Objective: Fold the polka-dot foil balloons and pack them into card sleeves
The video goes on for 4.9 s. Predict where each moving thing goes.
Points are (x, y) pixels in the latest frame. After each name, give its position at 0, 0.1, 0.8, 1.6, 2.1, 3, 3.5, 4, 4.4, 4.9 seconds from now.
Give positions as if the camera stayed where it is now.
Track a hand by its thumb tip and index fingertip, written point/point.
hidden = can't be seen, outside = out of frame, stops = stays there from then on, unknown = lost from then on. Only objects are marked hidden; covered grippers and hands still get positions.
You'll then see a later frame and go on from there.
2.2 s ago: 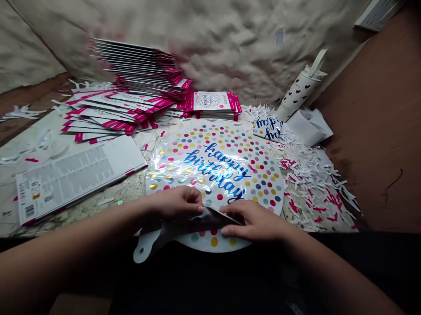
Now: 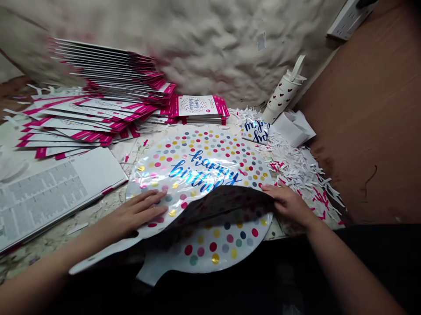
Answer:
polka-dot foil balloon: (203, 179) (203, 170) (200, 164) (197, 164) (164, 163) (190, 173) (200, 198) (199, 180) (200, 177) (206, 194)
left hand: (150, 218)/(161, 216) (151, 198)/(154, 203) (195, 207)/(194, 181) (224, 205)/(211, 177) unknown
right hand: (273, 197)/(261, 192) (268, 181)/(263, 184) (207, 188)/(204, 167) (226, 155)/(239, 137) (175, 193)/(160, 173) (217, 191)/(207, 190) (229, 222)/(216, 222) (229, 178)/(231, 184) (221, 200)/(213, 190) (231, 204)/(241, 175)

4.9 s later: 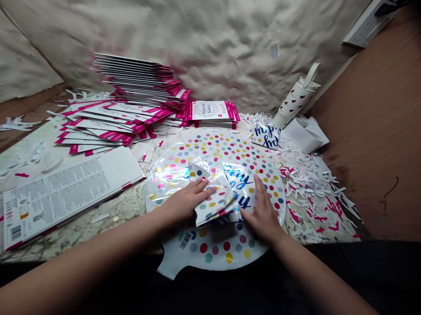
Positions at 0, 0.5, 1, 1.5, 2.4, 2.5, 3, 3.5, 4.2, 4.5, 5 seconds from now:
polka-dot foil balloon: (216, 194) (216, 186) (210, 176) (220, 158) (269, 136) stops
polka-dot foil balloon: (216, 201) (216, 201) (216, 201) (216, 201) (215, 183) (217, 184) (219, 186) (214, 187) (212, 181) (211, 168) (207, 165)
left hand: (198, 207)/(216, 189) (199, 195)/(201, 199) (198, 174)/(191, 180) (213, 165)/(212, 176) (213, 251)/(204, 250) (218, 235)/(207, 238) (160, 241)/(179, 224) (165, 234)/(186, 220) (176, 168)/(174, 161) (198, 265)/(224, 256) (206, 201)/(203, 177)
right hand: (241, 206)/(252, 178) (231, 188)/(226, 191) (205, 180)/(204, 167) (234, 168)/(230, 152) (247, 189)/(241, 191) (241, 231)/(236, 229) (237, 227)/(229, 229) (268, 239)/(249, 210) (258, 163)/(267, 167) (256, 163)/(261, 166) (236, 157)/(240, 146)

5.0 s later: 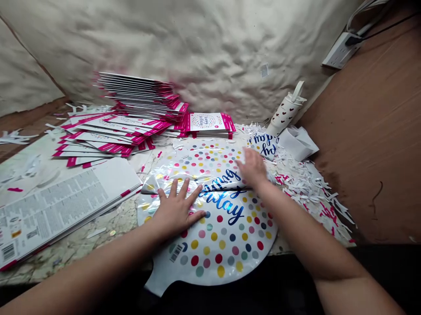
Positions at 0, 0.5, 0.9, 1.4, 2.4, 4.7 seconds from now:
polka-dot foil balloon: (205, 175) (208, 178) (203, 177) (171, 174) (200, 174) (213, 190)
left hand: (205, 211)/(202, 186) (215, 207)/(207, 182) (225, 215)/(217, 188) (171, 212)/(180, 207) (166, 194)/(168, 186) unknown
right hand: (233, 167)/(237, 156) (257, 204)/(258, 189) (226, 159)/(243, 144) (181, 196)/(167, 182) (224, 200)/(217, 198) (234, 218)/(221, 213)

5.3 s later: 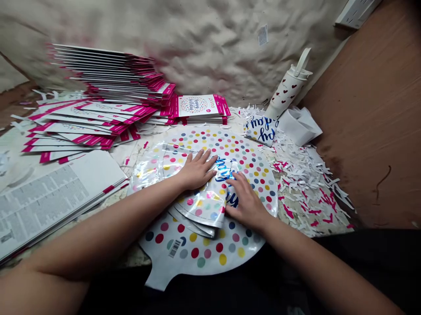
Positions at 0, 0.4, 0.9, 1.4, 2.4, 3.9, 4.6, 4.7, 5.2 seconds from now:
polka-dot foil balloon: (201, 186) (194, 189) (194, 196) (195, 182) (206, 197) (217, 159) (261, 127) (260, 126) (264, 127)
left hand: (216, 171)/(217, 156) (209, 171)/(209, 156) (216, 192)/(223, 177) (162, 173)/(169, 159) (190, 215)/(202, 195) (211, 172)/(208, 177) (229, 258)/(236, 248) (221, 261)/(225, 257) (221, 240)/(206, 229)
right hand: (228, 204)/(227, 185) (218, 211)/(209, 210) (219, 218)/(205, 219) (218, 174)/(218, 177) (229, 203)/(231, 173) (218, 183)/(210, 163) (254, 135)/(257, 125) (253, 138)/(256, 127) (230, 249)/(223, 240)

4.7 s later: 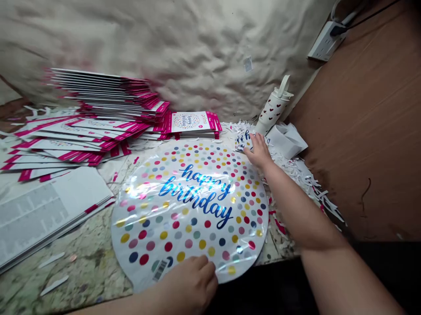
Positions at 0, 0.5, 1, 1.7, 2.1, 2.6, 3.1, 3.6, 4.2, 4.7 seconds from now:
polka-dot foil balloon: (192, 201) (195, 206) (198, 205) (199, 202) (190, 180) (191, 188) (192, 182) (161, 175) (186, 141) (185, 210)
left hand: (211, 290)/(215, 285) (209, 265)/(195, 252) (138, 274)/(156, 248) (132, 215)/(144, 214) (172, 215)/(173, 194) (174, 222)/(177, 200) (209, 230)/(199, 196) (162, 236)/(167, 235) (155, 240)/(160, 200) (124, 196)/(129, 192)
right hand: (244, 154)/(246, 143) (218, 276)/(212, 265) (230, 245)/(224, 245) (262, 206)/(256, 206) (244, 168)/(251, 169) (226, 204)/(234, 185) (240, 169)/(251, 159) (153, 215)/(138, 195) (193, 151)/(189, 142) (208, 237)/(192, 232)

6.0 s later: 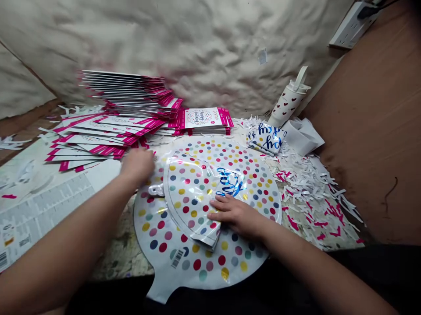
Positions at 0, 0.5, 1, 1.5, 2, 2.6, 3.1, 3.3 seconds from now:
polka-dot foil balloon: (199, 192) (203, 196) (194, 183) (194, 182) (210, 198) (210, 194) stops
left hand: (164, 152)/(164, 144) (218, 194)/(224, 178) (172, 162)/(174, 154) (207, 220)/(204, 192) (196, 215)/(205, 195) (197, 210)/(197, 215) (199, 190)/(190, 195) (201, 189)/(193, 191)
right hand: (225, 221)/(208, 218) (230, 219)/(226, 192) (228, 185)/(227, 194) (218, 193)/(217, 183) (227, 216)/(226, 193) (228, 200)/(226, 206) (200, 236)/(201, 190) (200, 226)/(200, 192)

